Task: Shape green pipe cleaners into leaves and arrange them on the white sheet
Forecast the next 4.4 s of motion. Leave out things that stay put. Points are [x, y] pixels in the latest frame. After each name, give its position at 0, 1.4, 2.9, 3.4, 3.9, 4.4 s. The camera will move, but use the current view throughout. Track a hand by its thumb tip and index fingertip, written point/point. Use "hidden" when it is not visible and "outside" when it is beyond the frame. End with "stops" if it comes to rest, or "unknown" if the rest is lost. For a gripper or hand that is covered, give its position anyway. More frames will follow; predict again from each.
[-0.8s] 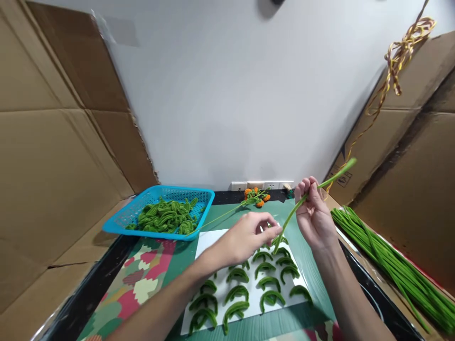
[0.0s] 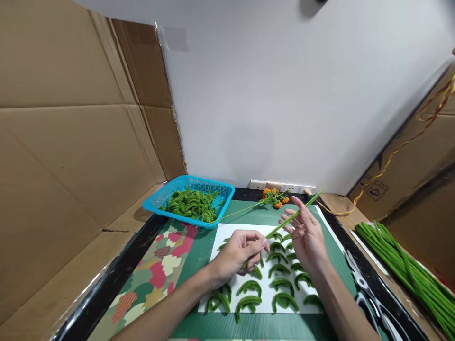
green pipe cleaner: [288, 221] [278, 218] [282, 223] [275, 219] [263, 208] [256, 225]
left hand: [269, 240]/[266, 252] [240, 222]/[233, 238] [248, 236]/[243, 240] [240, 220]/[240, 221] [241, 226]/[244, 219] [253, 242]/[262, 231]
right hand: [301, 206]/[293, 199] [311, 208]/[313, 212] [308, 209]/[311, 214] [311, 208]/[311, 211] [294, 214]/[294, 215] [287, 219]/[285, 223]

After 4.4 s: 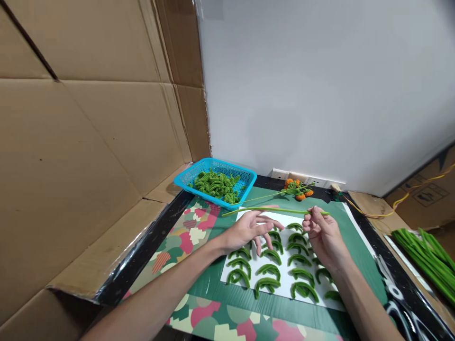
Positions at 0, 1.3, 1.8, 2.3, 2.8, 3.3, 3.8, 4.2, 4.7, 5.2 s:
green pipe cleaner: [276, 210] [267, 220] [285, 209] [276, 238] [267, 230] [252, 239] [265, 236] [273, 231] stops
left hand: [274, 225]/[282, 216] [274, 221]/[281, 219] [268, 210]/[269, 210] [264, 205]/[263, 218] [257, 200]/[248, 219] [263, 208]/[258, 228] [271, 214]/[270, 229] [276, 227]/[264, 241] [276, 232]/[265, 247] [275, 226]/[266, 242]
right hand: [312, 208]/[306, 212] [297, 214]/[295, 214] [322, 206]/[315, 214] [295, 215]/[288, 215] [296, 219]/[290, 216] [286, 227]/[281, 226] [280, 233]/[278, 229] [283, 229]/[279, 227] stops

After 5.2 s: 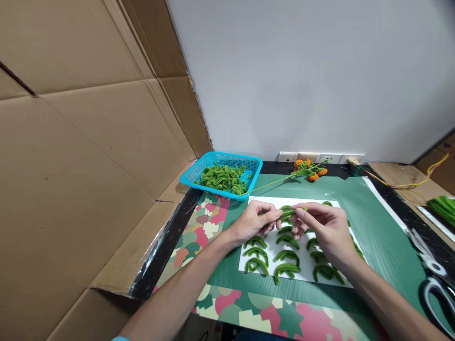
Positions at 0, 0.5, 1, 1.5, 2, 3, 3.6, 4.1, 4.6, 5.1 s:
green pipe cleaner: [284, 215] [286, 215] [287, 214] [286, 212] [280, 214] [293, 204] [295, 200] [294, 196] [290, 196] [301, 195]
left hand: [286, 211]/[278, 228] [286, 214]/[273, 230] [287, 211]/[272, 229] [287, 208]/[280, 213] [280, 203]/[276, 215] [285, 207]/[278, 210] [282, 201]/[275, 207] [274, 194]/[268, 200] [270, 190]/[262, 195] [281, 198]/[268, 203]
right hand: [295, 212]/[290, 211] [296, 214]/[291, 209] [297, 213]/[292, 208] [297, 209]/[292, 206] [299, 208]/[293, 205] [315, 198]/[310, 196] [319, 196]/[315, 195] [321, 195]/[317, 194] [320, 196]/[316, 194] [333, 189]/[332, 187]

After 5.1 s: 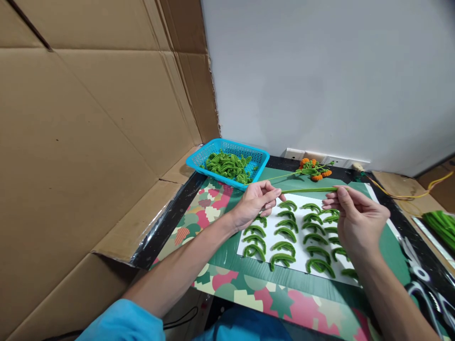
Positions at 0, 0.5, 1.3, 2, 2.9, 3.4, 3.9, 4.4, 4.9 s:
green pipe cleaner: [306, 190] [309, 196] [299, 190] [301, 191] [291, 191] [291, 191] [293, 192] [295, 196] [294, 203]
left hand: [286, 191]/[272, 195] [288, 197]/[275, 201] [282, 193]/[284, 184] [282, 193]/[281, 188] [281, 190]/[279, 188] [280, 190]/[279, 188] [282, 189]/[281, 189] [287, 194]/[280, 195] [287, 195]/[280, 198]
right hand: [338, 188]/[335, 187] [335, 193]/[336, 193] [326, 192]/[323, 195] [326, 193]/[324, 196] [312, 201]/[309, 197] [311, 202]/[310, 196] [313, 203]/[312, 197] [307, 206]/[307, 197] [302, 213]/[299, 206]

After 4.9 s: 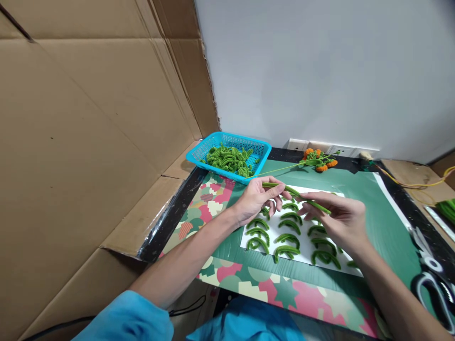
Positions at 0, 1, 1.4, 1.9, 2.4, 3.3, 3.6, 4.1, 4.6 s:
green pipe cleaner: [297, 195] [300, 197] [298, 198] [298, 200] [299, 203] [299, 205] [298, 197] [298, 202] [319, 194]
left hand: [289, 187]/[282, 190] [299, 196]/[289, 197] [300, 200]/[291, 203] [302, 203]/[293, 204] [306, 207]/[294, 207] [305, 204]/[297, 205] [302, 198]/[293, 199] [303, 204]/[296, 204] [320, 197]/[317, 197]
right hand: [305, 205]/[302, 198] [305, 203]/[303, 204] [304, 207]/[299, 205] [306, 210]/[300, 210] [306, 210]/[307, 216] [308, 213]/[304, 209] [312, 204]/[301, 201] [309, 209]/[301, 207] [321, 199]/[319, 202]

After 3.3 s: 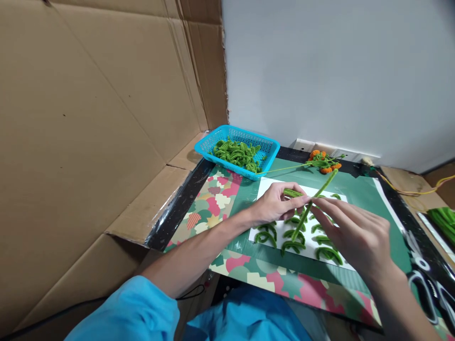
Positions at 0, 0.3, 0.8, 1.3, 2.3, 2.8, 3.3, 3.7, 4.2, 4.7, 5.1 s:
green pipe cleaner: [310, 202] [308, 194] [308, 199] [331, 193] [351, 133] [360, 130] [356, 131] [384, 118] [390, 124] [395, 129] [380, 128]
left hand: [318, 200]/[306, 202] [315, 195]/[303, 196] [315, 201]/[305, 201] [334, 195]/[329, 195] [372, 130]/[344, 138] [353, 137]/[358, 140] [365, 136]/[350, 137] [365, 92]/[334, 119] [357, 123]/[339, 128] [355, 114]/[351, 126] [371, 99]/[344, 115]
right hand: [318, 209]/[315, 206] [320, 202]/[312, 198] [317, 207]/[310, 204] [332, 197]/[329, 200] [359, 149]/[359, 134] [355, 139]/[356, 140] [353, 136]/[349, 147] [381, 125]/[376, 136] [394, 117]/[374, 142] [395, 120]/[375, 149] [380, 133]/[362, 146]

